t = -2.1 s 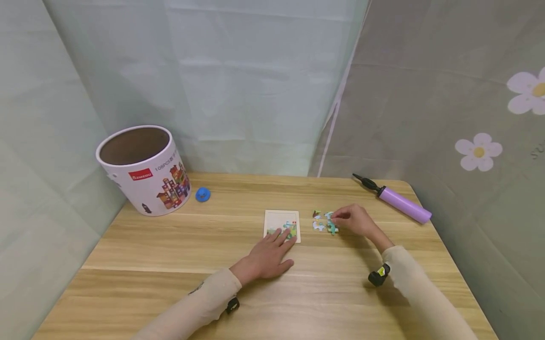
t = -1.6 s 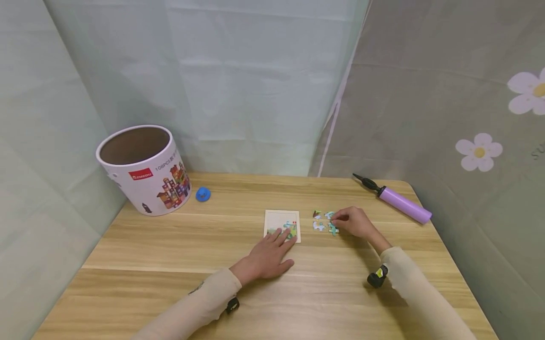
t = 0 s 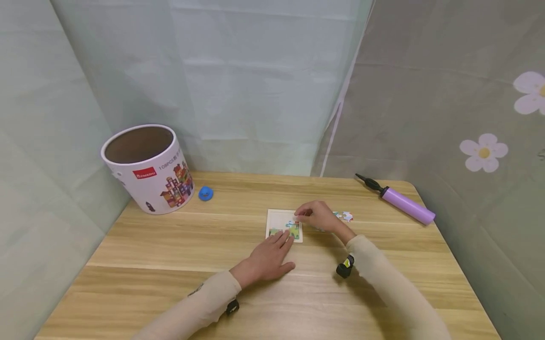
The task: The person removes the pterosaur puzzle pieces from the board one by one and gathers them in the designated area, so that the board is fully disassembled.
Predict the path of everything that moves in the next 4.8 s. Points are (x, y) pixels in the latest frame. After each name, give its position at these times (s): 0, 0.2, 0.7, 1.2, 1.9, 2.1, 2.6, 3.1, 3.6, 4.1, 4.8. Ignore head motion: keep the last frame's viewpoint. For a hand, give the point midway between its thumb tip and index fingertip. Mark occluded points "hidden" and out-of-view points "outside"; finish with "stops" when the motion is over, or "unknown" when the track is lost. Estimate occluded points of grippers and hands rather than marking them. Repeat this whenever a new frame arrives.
light blue puzzle piece with red spot: (292, 225) (292, 225) (291, 225) (291, 225) (291, 224) (291, 224) (291, 224) (292, 222) (308, 221) (328, 222) (348, 226)
right hand: (287, 218) (283, 220) (282, 222) (281, 224) (282, 222) (282, 221) (282, 221) (282, 217) (299, 216) (320, 217) (338, 222)

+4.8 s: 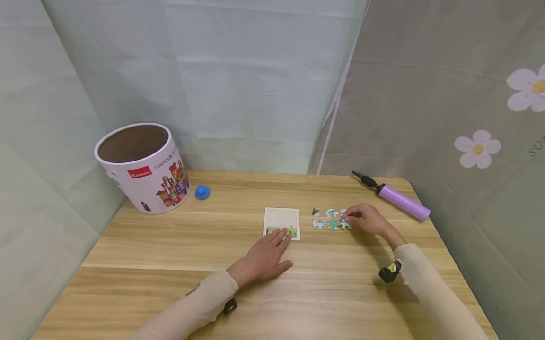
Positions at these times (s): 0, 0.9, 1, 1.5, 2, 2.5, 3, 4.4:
right hand: (335, 220) (337, 221) (336, 221) (322, 214) (295, 213) (273, 219) (263, 226) (261, 226)

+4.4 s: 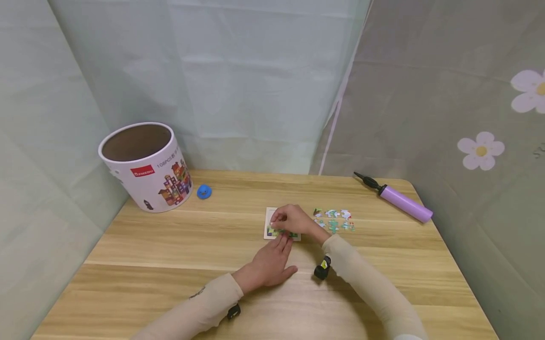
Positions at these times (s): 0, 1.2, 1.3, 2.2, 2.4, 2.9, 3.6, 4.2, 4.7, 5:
green and purple corner puzzle piece: (272, 231) (302, 228) (306, 228) (319, 237) stops
right hand: (262, 226) (294, 219) (297, 220) (310, 231) (310, 232) (310, 232) (297, 225) (277, 226) (270, 229) (270, 231)

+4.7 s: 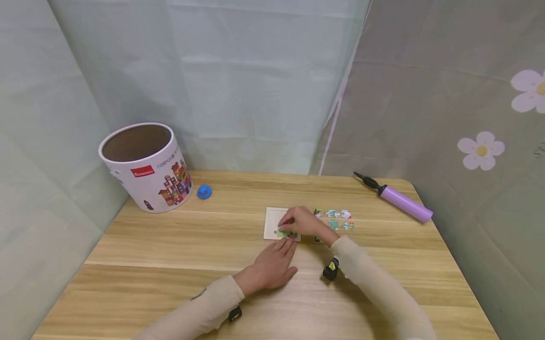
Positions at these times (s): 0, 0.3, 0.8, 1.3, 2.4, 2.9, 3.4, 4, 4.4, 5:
green edge puzzle piece: (282, 233) (282, 233) (282, 232) (295, 225) (334, 237) stops
right hand: (270, 229) (269, 231) (270, 228) (286, 218) (322, 232) (323, 236) (320, 232) (294, 224) (283, 226) (282, 228)

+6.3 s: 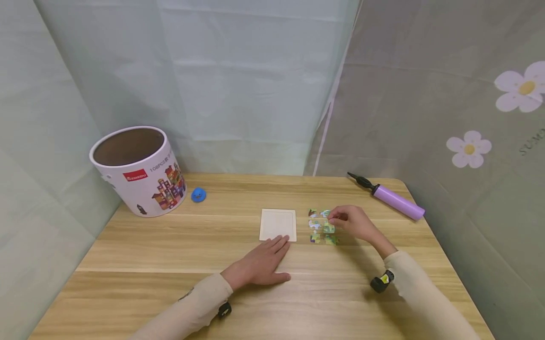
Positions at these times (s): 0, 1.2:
yellow-green corner puzzle piece: (329, 229) (346, 238)
right hand: (320, 222) (338, 232)

